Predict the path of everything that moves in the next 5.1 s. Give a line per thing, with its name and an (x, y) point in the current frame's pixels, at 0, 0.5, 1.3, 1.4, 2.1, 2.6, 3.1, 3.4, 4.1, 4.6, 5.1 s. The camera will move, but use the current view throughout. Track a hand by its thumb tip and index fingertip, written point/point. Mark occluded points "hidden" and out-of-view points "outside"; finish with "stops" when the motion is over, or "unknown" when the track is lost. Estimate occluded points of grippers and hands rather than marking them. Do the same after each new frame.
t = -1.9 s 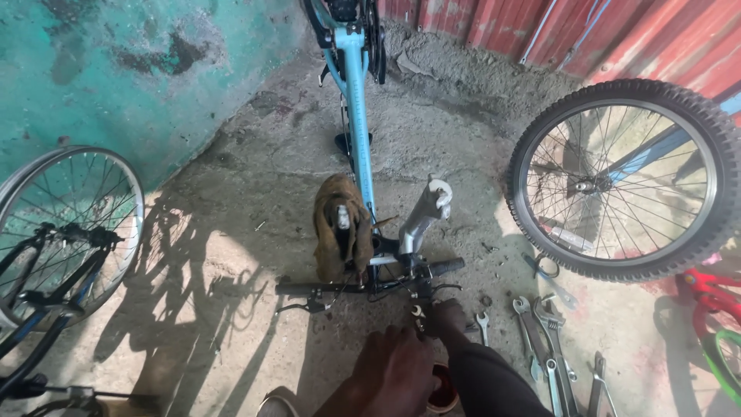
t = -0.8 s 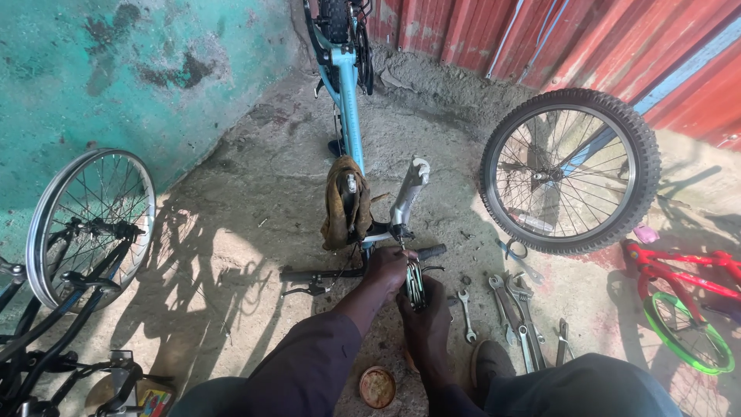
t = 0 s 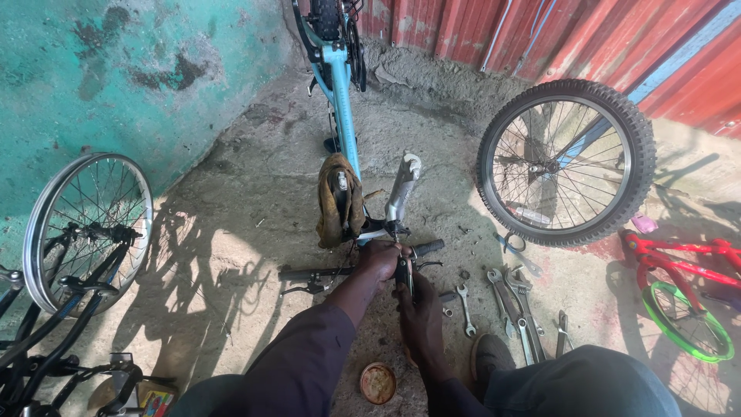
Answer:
left hand: (399, 245)/(411, 252) (404, 243)/(409, 249) (424, 250)/(380, 245) (421, 243)/(390, 268) (405, 251)/(400, 264) (410, 235)/(384, 249) (409, 264)/(385, 252) (424, 247)/(380, 245) (421, 253)/(392, 263) (411, 258)/(407, 261) (410, 244)/(407, 255)
right hand: (403, 282)/(397, 278) (425, 275)/(408, 273) (402, 271)/(402, 277) (402, 271)/(413, 271) (423, 270)/(391, 277) (403, 273)/(395, 279) (424, 277)/(412, 282) (385, 290)/(401, 279) (393, 285)/(403, 288) (420, 283)/(397, 278) (405, 288)/(413, 267)

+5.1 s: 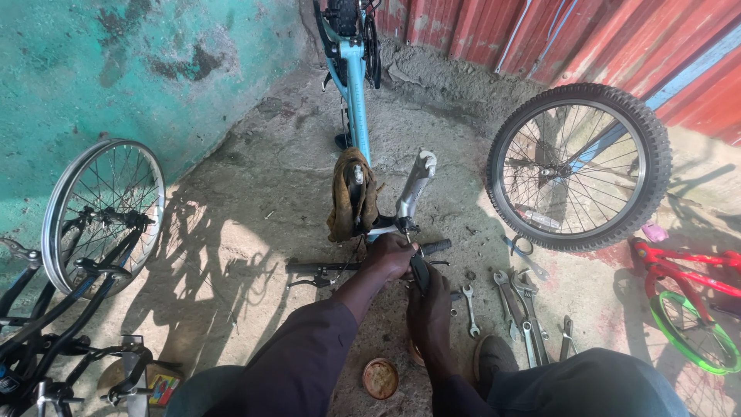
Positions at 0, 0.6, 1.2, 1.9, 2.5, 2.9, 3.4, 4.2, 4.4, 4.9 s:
left hand: (419, 244)/(416, 254) (423, 260)/(422, 264) (428, 255)/(408, 265) (432, 242)/(390, 248) (430, 259)/(385, 242) (430, 251)/(395, 257) (422, 261)/(413, 260) (415, 265)/(419, 259) (418, 262)/(415, 261) (416, 259)/(413, 251)
right hand: (413, 287)/(422, 266) (424, 274)/(412, 276) (417, 283)/(410, 276) (409, 277)/(407, 273) (395, 287)/(424, 266) (395, 282)/(404, 283) (424, 282)/(401, 285) (414, 282)/(406, 286) (413, 280)/(419, 282) (416, 286)/(406, 279)

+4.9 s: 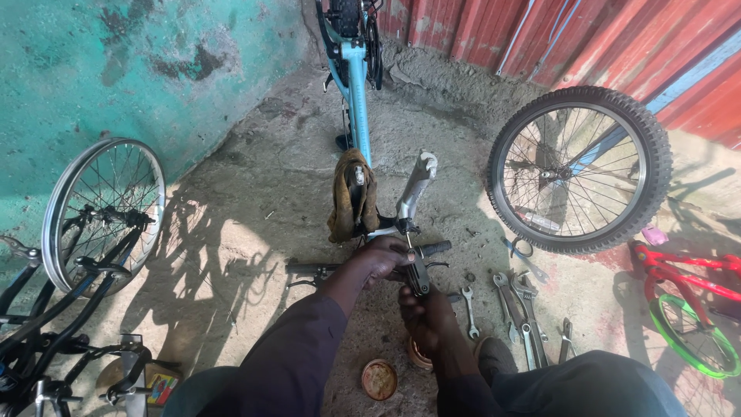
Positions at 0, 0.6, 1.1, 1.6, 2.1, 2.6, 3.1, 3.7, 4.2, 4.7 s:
left hand: (415, 258)/(413, 250) (414, 260)/(419, 258) (425, 253)/(411, 265) (422, 260)/(409, 261) (418, 258)/(417, 259) (417, 255)/(419, 256) (416, 246)/(416, 257) (424, 253)/(412, 266) (424, 262)/(404, 260) (421, 261)/(418, 259)
right hand: (415, 284)/(406, 278) (417, 282)/(405, 282) (424, 277)/(410, 284) (415, 279)/(414, 290) (413, 273)/(410, 285) (421, 278)/(404, 291) (419, 276)/(406, 282) (425, 273)/(398, 288) (412, 277)/(413, 292) (435, 274)/(403, 286)

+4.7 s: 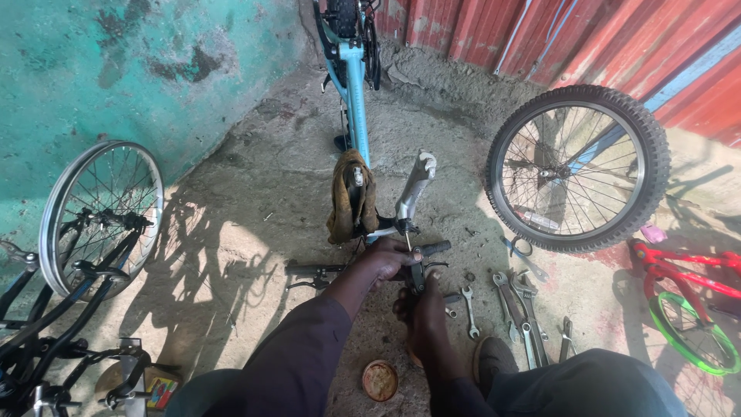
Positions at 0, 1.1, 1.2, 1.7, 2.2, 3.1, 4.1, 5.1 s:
folding hex key multi-tool: (415, 277) (414, 271) (415, 274) (411, 276) (415, 274) (414, 260) (416, 251) (376, 310)
left hand: (423, 258)/(420, 256) (423, 240)/(420, 258) (416, 252)/(416, 257) (429, 255)/(392, 247) (427, 245)/(401, 260) (384, 180)/(382, 182) (379, 173)/(356, 163) (364, 184)/(322, 158)
right hand: (437, 271)/(405, 283) (419, 271)/(412, 284) (415, 275)/(414, 288) (426, 270)/(397, 292) (399, 279)/(420, 265) (398, 258)/(409, 259) (404, 249)/(405, 245) (375, 287)/(378, 293)

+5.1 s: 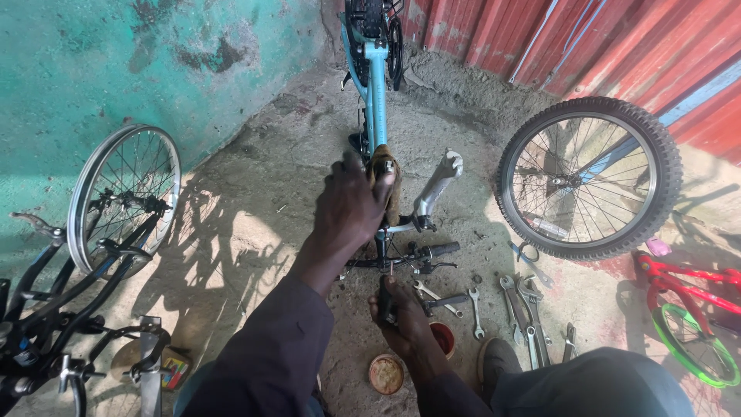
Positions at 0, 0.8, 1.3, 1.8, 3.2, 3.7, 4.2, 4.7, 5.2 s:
folding hex key multi-tool: (388, 301) (402, 274) (403, 269) (401, 267) (412, 280) (394, 282) (402, 282) (393, 283) (403, 287)
left hand: (388, 177)/(347, 150) (396, 248)/(406, 265) (391, 244)/(408, 253) (386, 248)/(402, 251) (395, 240)/(389, 251) (382, 271)/(374, 290) (402, 267)/(398, 271) (386, 245)/(370, 233) (406, 263)/(396, 276)
right hand: (388, 278)/(390, 285) (398, 266)/(395, 276) (396, 262)/(392, 272) (392, 268)/(391, 276) (398, 272)/(421, 271) (407, 267)/(397, 272) (425, 277)/(394, 284) (404, 290)/(384, 289) (395, 285)/(405, 280)

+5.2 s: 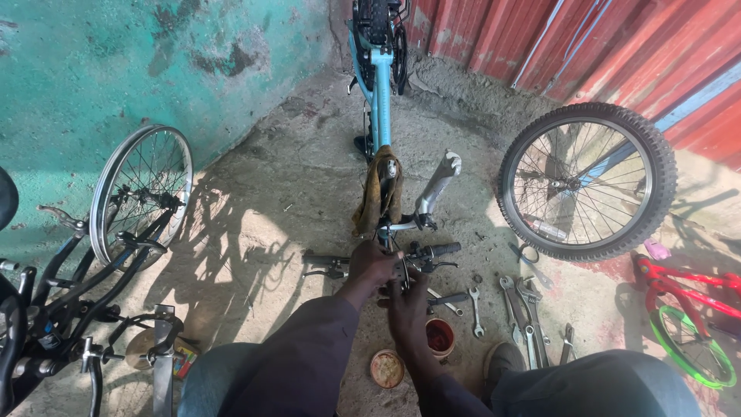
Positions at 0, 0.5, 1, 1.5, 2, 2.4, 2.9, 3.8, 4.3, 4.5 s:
folding hex key multi-tool: (402, 276) (399, 273) (394, 273) (396, 272) (396, 272) (387, 272) (396, 269) (390, 267) stops
left hand: (405, 253)/(395, 266) (390, 242)/(397, 260) (385, 232)/(369, 212) (387, 233)/(381, 256) (386, 232)/(383, 255) (377, 238)/(381, 251) (388, 232)/(385, 254) (392, 245)/(387, 254) (376, 236)/(379, 252) (383, 236)/(382, 252)
right hand: (393, 272)/(403, 269) (393, 285)/(387, 284) (394, 277)/(384, 284) (404, 267)/(397, 271) (422, 268)/(381, 277) (397, 273)/(379, 276) (398, 263)/(402, 263) (401, 251)/(379, 264) (397, 267)/(385, 269) (408, 248)/(376, 264)

